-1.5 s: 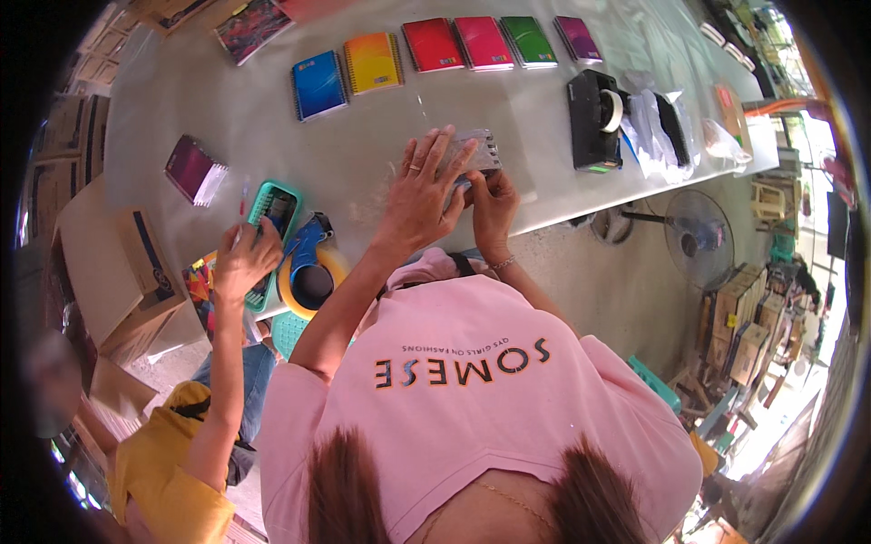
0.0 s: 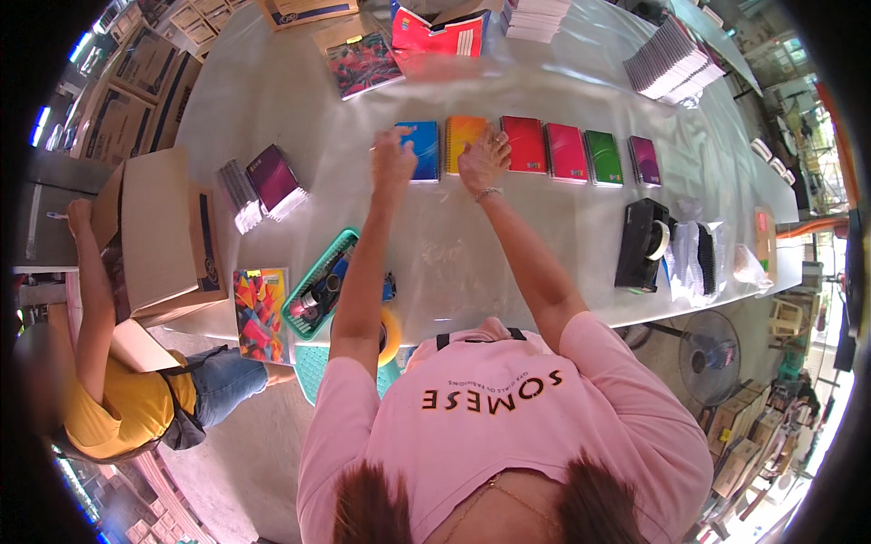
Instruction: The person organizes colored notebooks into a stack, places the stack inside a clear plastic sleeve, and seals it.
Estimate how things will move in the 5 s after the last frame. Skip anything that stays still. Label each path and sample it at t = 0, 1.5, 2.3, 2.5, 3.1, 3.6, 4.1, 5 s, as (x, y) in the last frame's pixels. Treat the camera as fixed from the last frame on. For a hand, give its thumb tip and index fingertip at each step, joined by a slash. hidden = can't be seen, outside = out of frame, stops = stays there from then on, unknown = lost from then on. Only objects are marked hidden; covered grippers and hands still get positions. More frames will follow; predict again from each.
blue spiral notebook: (419, 150) (394, 172) (488, 305) (493, 290) (506, 239) (516, 238) (494, 229) (521, 253)
yellow spiral notebook: (464, 140) (464, 112) (458, 275) (462, 266) (493, 206) (510, 212) (484, 203) (575, 282)
pink spiral notebooks: (566, 151) (566, 151) (566, 151) (565, 153) (564, 149) (576, 178) (580, 139) (570, 272)
left hand: (409, 149)/(408, 133) (380, 154)/(382, 154) (467, 273)/(458, 262) (467, 266)/(459, 255) (486, 217)/(480, 206) (503, 210)/(499, 201) (477, 201)/(476, 197) (548, 254)/(554, 258)
right hand: (462, 150)/(490, 128) (491, 135)/(501, 108) (524, 145)/(552, 130) (543, 155)/(568, 138) (551, 152)/(575, 129) (562, 163)/(560, 134) (577, 139)/(582, 133) (593, 159)/(613, 158)

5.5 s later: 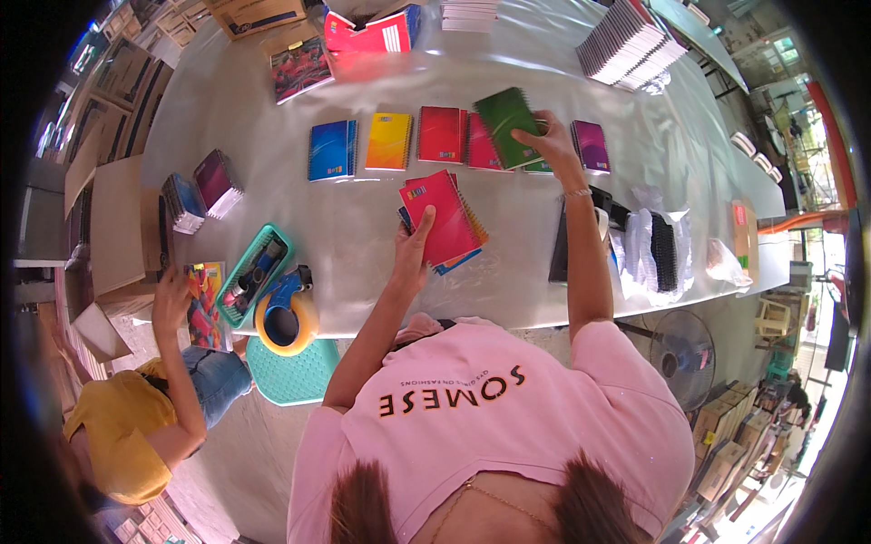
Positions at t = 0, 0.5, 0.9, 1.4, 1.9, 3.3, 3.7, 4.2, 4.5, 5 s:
blue spiral notebook: (455, 258) (448, 261) (442, 262) (473, 263) (503, 264) (417, 261) (414, 270) (419, 288) stops
yellow spiral notebook: (472, 224) (494, 287) (451, 236) (488, 199) (503, 236) (449, 267) hidden hidden hidden hidden
pink spiral notebooks: (438, 218) (450, 229) (375, 210) (445, 216) (511, 223) hidden hidden hidden hidden hidden
green spiral notebook: (510, 128) (452, 285) (410, 234) (438, 265) (475, 251) hidden hidden hidden hidden hidden
red spiral notebook: (441, 135) (441, 135) (445, 132) (471, 207) (473, 227) hidden hidden hidden hidden hidden
purple spiral notebook: (591, 146) (591, 146) (591, 146) (591, 146) (586, 151) (424, 217) hidden hidden hidden hidden
left hand: (429, 208)/(429, 205) (443, 266)/(457, 260) (399, 219)/(416, 218) (417, 216)/(443, 208) (453, 232)/(454, 224) (394, 273)/(374, 209) (412, 279)/(393, 219) (408, 291)/(397, 238) (392, 286)/(390, 230) (404, 290)/(376, 243)
right hand: (515, 137)/(524, 119) (426, 181)/(413, 161) (450, 146)/(445, 127) (484, 260)/(470, 254) (588, 153)/(598, 159) (424, 276)/(445, 229) (411, 276)/(435, 230) (426, 288)/(440, 240) stops

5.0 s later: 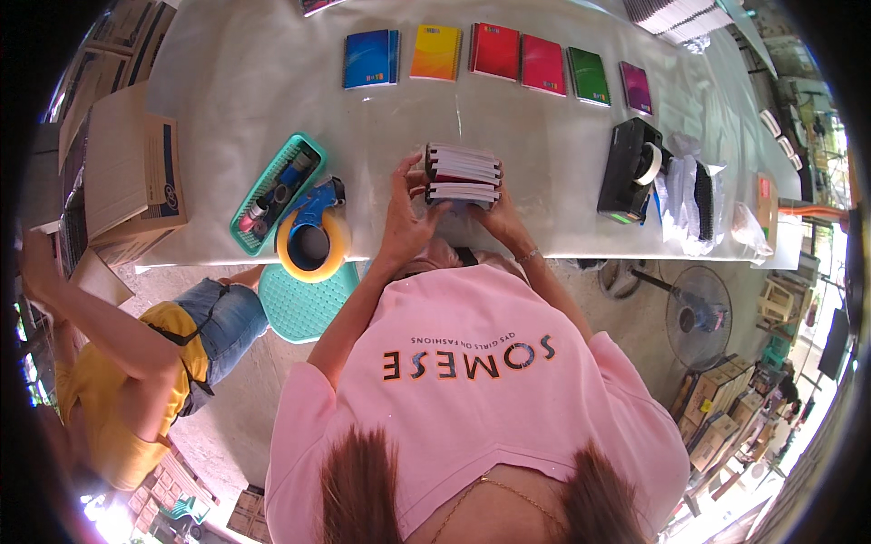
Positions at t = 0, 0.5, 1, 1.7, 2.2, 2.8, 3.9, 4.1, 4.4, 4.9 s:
blue spiral notebook: (461, 205) (457, 205) (456, 204) (443, 178) (455, 170) (455, 170) (377, 148) (410, 156) (466, 140) (482, 153)
green spiral notebook: (589, 76) (589, 76) (589, 76) (589, 76) (589, 76) (587, 71) (489, 168) (472, 184) stops
left hand: (449, 209)/(420, 156) (446, 202)/(428, 152) (439, 199)/(415, 158) (427, 182)/(425, 156) (453, 165)/(440, 153) (450, 171)/(419, 151) (370, 150)/(355, 128) (415, 155)/(398, 126) (449, 127)/(423, 90) (441, 170)/(421, 157)
right hand: (469, 203)/(483, 155) (469, 202)/(478, 157) (468, 204)/(477, 159) (467, 189)/(470, 157) (480, 177)/(472, 164) (562, 90)/(583, 69) (493, 128)/(470, 111) (458, 120)/(445, 91) (490, 140)/(488, 116) (495, 166)/(500, 155)

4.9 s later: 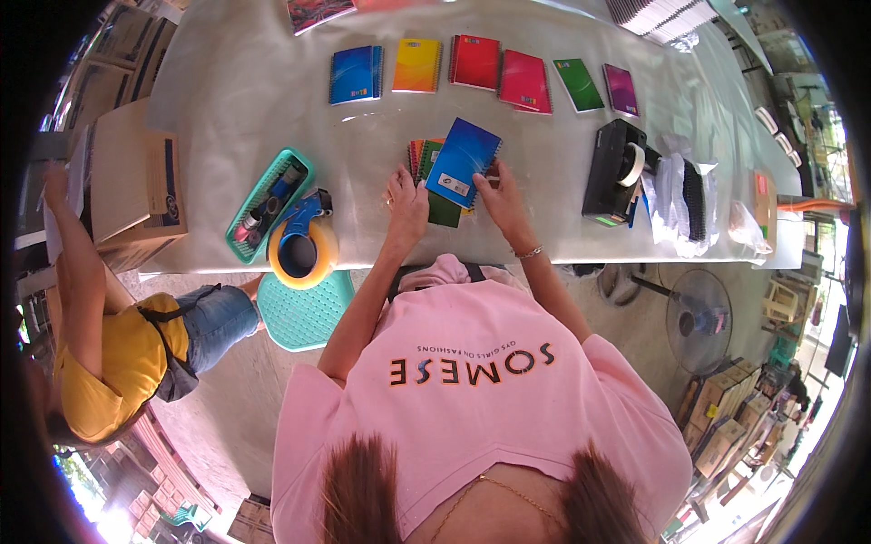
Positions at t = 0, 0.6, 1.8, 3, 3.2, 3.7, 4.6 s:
blue spiral notebook: (463, 162) (465, 171) (438, 182) (437, 164) stops
green spiral notebook: (435, 190) (479, 213) hidden hidden hidden hidden hidden
left hand: (423, 180)/(405, 168) (461, 174)/(439, 149) (426, 185)/(404, 153) (383, 186)/(357, 176) (371, 187)/(349, 181) (364, 185)/(354, 172) (391, 159)/(395, 155)
right hand: (475, 174)/(482, 163) (470, 201)/(468, 173) (457, 190)/(455, 158) (509, 166)/(529, 152) (514, 169)/(529, 156) (520, 162)/(528, 163) (491, 150)/(492, 132)

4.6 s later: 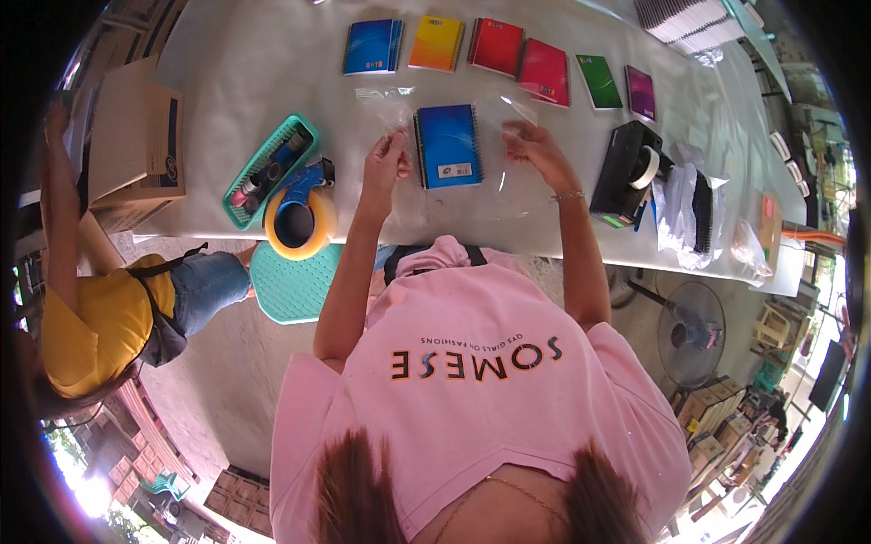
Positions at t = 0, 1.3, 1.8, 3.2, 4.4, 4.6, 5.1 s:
blue spiral notebook: (448, 146) (447, 153) (451, 152) (451, 150) (455, 167) stops
left hand: (402, 136)/(406, 133) (455, 184)/(451, 126) (461, 183)/(454, 122) (443, 159)/(438, 128) (445, 175)/(420, 121) (437, 174)/(426, 123) (440, 192)/(411, 150)
right hand: (505, 138)/(507, 120) (461, 133)/(466, 135) (472, 157)/(465, 137) (583, 227)/(581, 232) (471, 175)/(493, 121) (473, 170)/(489, 126) (502, 169)/(508, 143)

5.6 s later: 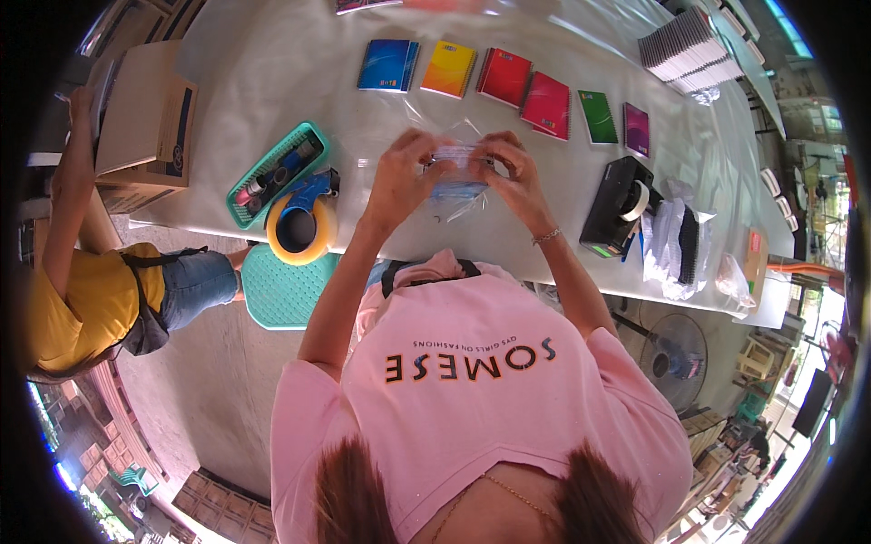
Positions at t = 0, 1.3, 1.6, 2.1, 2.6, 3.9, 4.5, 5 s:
blue spiral notebook: (457, 186) (461, 187) (462, 185) (459, 179) (465, 187) (508, 200) (500, 201) (498, 202)
clear plastic sleeve: (457, 171) (462, 172) (461, 172) (459, 166) (462, 171) (512, 181) (502, 184) (501, 183)
left hand: (446, 170)/(447, 144) (448, 186)/(454, 181) (445, 188)/(457, 182) (442, 188)/(455, 183) (454, 201)/(478, 157) (490, 202)/(489, 172) (490, 198)/(493, 186) (495, 205)/(490, 164)
right hand: (473, 172)/(474, 145) (623, 245)/(620, 246) (608, 268)/(605, 272) (473, 174)/(473, 189) (449, 214)/(454, 234) (542, 199)/(564, 180) (506, 213)/(511, 185) (506, 213)/(522, 183)

